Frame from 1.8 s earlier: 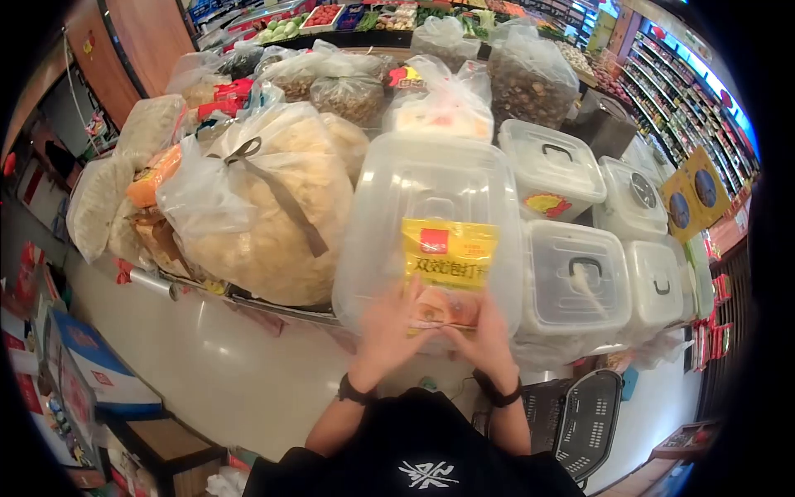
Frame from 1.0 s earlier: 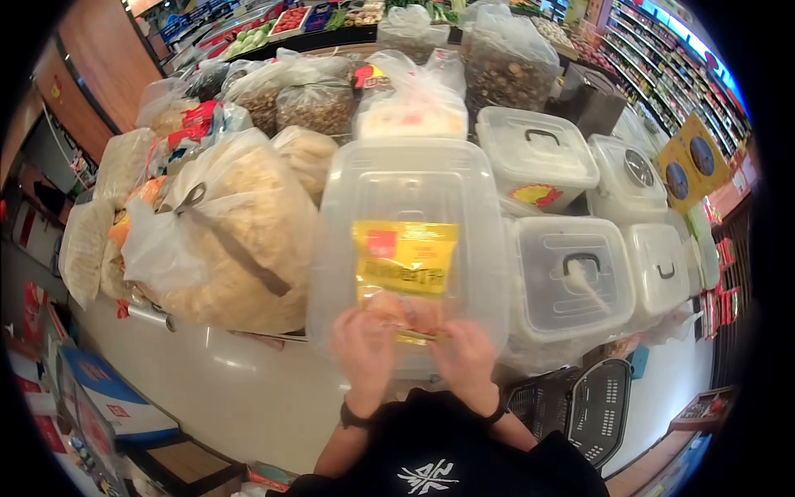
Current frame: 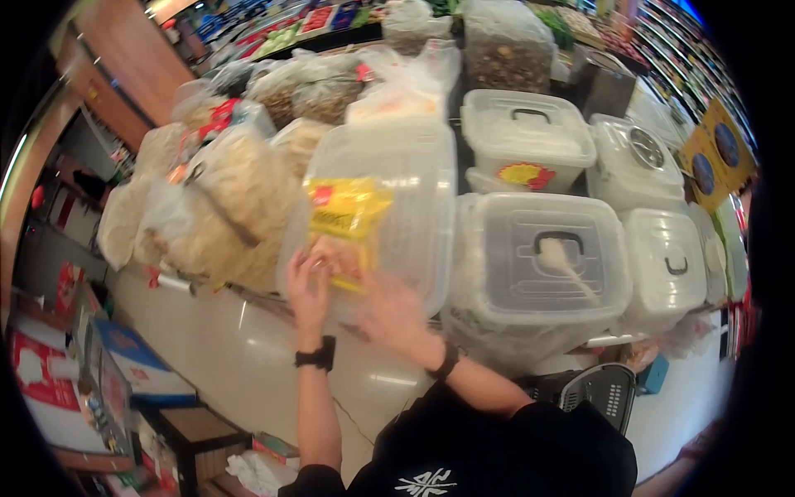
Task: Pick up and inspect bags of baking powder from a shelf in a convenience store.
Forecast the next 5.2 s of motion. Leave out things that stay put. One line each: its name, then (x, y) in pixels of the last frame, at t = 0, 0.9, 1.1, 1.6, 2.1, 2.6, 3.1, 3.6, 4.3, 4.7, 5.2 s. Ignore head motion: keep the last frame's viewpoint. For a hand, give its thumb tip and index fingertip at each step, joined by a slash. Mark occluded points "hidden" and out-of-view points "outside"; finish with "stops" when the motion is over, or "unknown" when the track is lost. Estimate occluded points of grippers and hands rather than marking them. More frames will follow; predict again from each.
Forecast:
yellow baking powder bag: (342, 231) (330, 247) stops
left hand: (322, 270)/(316, 257) outside outside outside outside outside outside outside unknown
right hand: (360, 315)/(367, 271) (282, 426)/(280, 419) outside outside outside outside outside outside unknown

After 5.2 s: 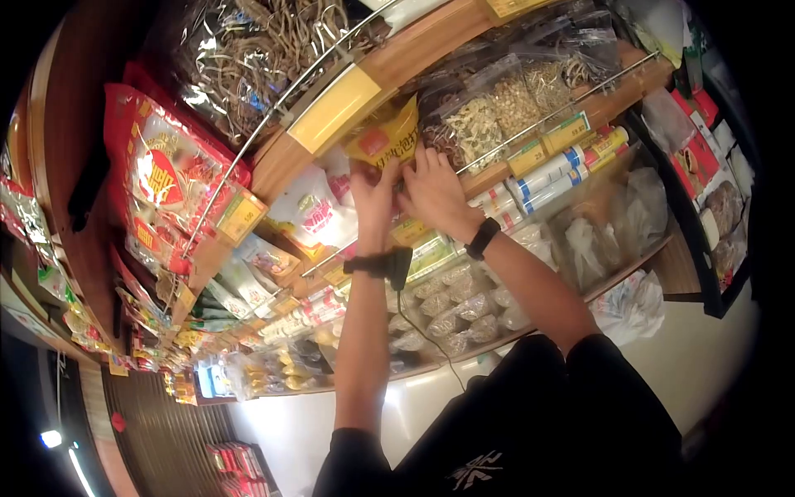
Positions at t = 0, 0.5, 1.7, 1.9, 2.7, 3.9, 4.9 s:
yellow baking powder bag: (388, 143) (387, 156) (379, 346) (394, 391) outside outside outside
left hand: (394, 157)/(376, 146) (405, 168)/(383, 155) (383, 368)/(371, 343) (393, 408)/(381, 392) outside outside unknown
right hand: (402, 195)/(412, 175) (405, 198)/(418, 181) (393, 219)/(387, 191) (419, 396)/(394, 351) outside outside outside

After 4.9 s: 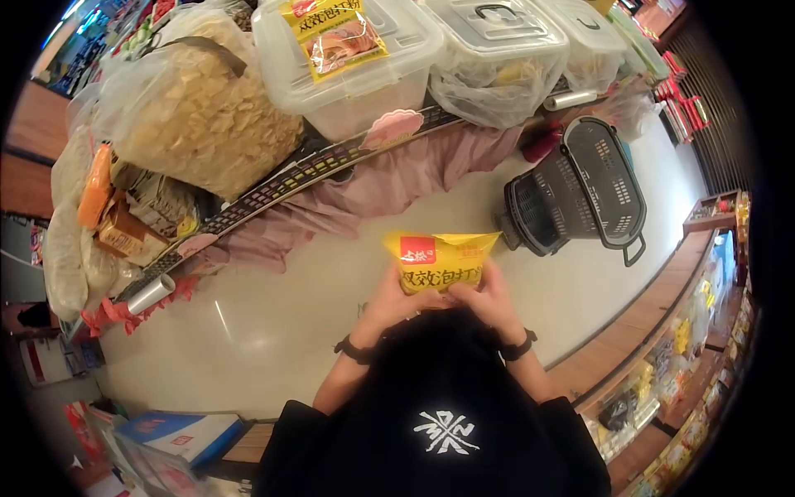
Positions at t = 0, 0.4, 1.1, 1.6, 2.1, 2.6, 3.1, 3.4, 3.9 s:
yellow baking powder bag: hidden hidden (329, 26) (310, 49) (316, 40) (288, 50) (352, 23) (360, 25) (356, 31)
yellow baking powder bag: (440, 266) (440, 187) (488, 75) (441, 11) (375, 3) stops
left hand: (441, 291)/(430, 254) (443, 193)/(430, 170) (344, 32)/(297, 29) (302, 56)/(286, 53) (304, 48)/(299, 48) (285, 60)/(273, 59) (356, 32)/(341, 35) (357, 27)/(341, 31) (350, 37)/(343, 39)
right hand: (450, 287)/(454, 250) (445, 206)/(445, 171) (497, 71)/(483, 60) (446, 3)/outside outside outside (367, 10)/(361, 7) (371, 16)/(368, 13) (353, 29)/(357, 20)

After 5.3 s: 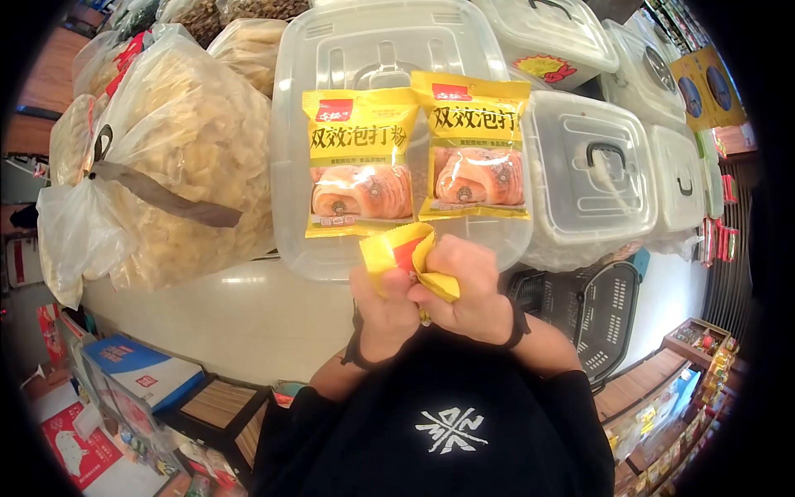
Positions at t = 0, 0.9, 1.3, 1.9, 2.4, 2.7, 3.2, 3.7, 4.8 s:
yellow baking powder bag: (407, 263) (409, 264) (408, 263) (409, 247) (398, 245) (402, 246) (346, 181) (340, 190) (342, 195)
yellow baking powder bag: (475, 147) (475, 147) (475, 147) (475, 147) (475, 147) (475, 147) (475, 147) (478, 158) (549, 368)
left hand: (393, 275)/(411, 233) (396, 267)/(416, 242) (398, 256)/(416, 243) (338, 242)/(358, 202) (419, 253)/(386, 222) (417, 251)/(389, 224) (338, 170)/(289, 138) (351, 217)/(257, 192) (494, 375)/(513, 312)
right hand: (395, 296)/(422, 265) (405, 286)/(424, 268) (408, 277)/(425, 263) (437, 253)/(433, 231) (418, 262)/(445, 220) (423, 257)/(441, 226) (491, 171)/(547, 122) (474, 211)/(493, 133) (519, 358)/(528, 311)

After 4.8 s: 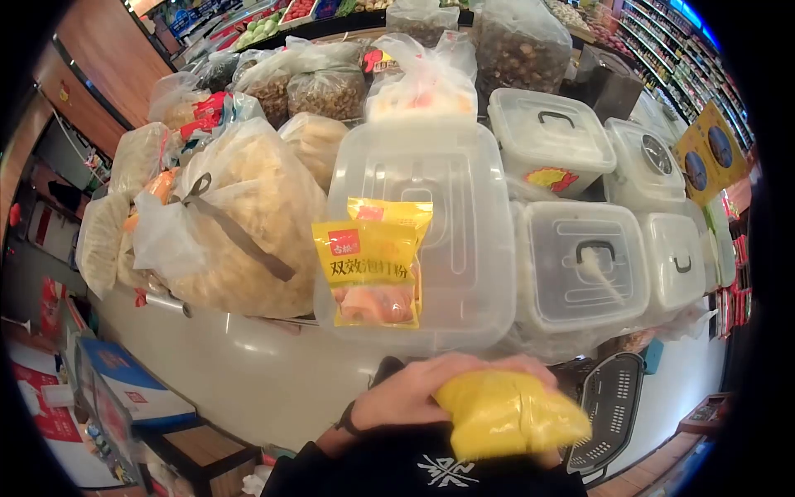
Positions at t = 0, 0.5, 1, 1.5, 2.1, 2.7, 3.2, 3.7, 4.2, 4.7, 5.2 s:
yellow baking powder bag: (512, 413) (494, 407) (511, 393) (519, 360) (517, 340) (512, 337) (519, 312) (497, 311) (532, 342) (541, 360) (553, 370)
left hand: (462, 410)/(478, 360) (465, 385)/(483, 353) (473, 376)/(487, 343) (483, 371)/(488, 335) (502, 373)/(499, 334) (500, 375)/(487, 325) (512, 356)/(486, 287) (474, 348)/(476, 323) (527, 395)/(511, 331) (538, 407)/(521, 348) (543, 417)/(535, 356)
right hand: (485, 400)/(496, 366) (501, 382)/(494, 357) (492, 380)/(491, 354) (486, 374)/(483, 359) (495, 378)/(497, 354) (508, 368)/(514, 331) (506, 360)/(524, 318) (526, 365)/(545, 316) (546, 386)/(560, 342) (553, 396)/(558, 356) unknown

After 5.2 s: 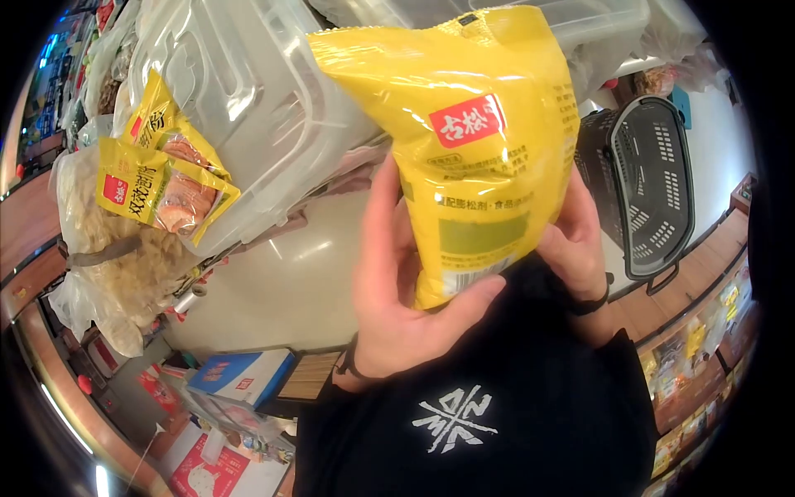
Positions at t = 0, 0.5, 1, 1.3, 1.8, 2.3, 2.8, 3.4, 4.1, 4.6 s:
yellow baking powder bag: (470, 155) (473, 153) (468, 161) (472, 165) (478, 164) (468, 166) (388, 108) (213, 84) (146, 98) hidden

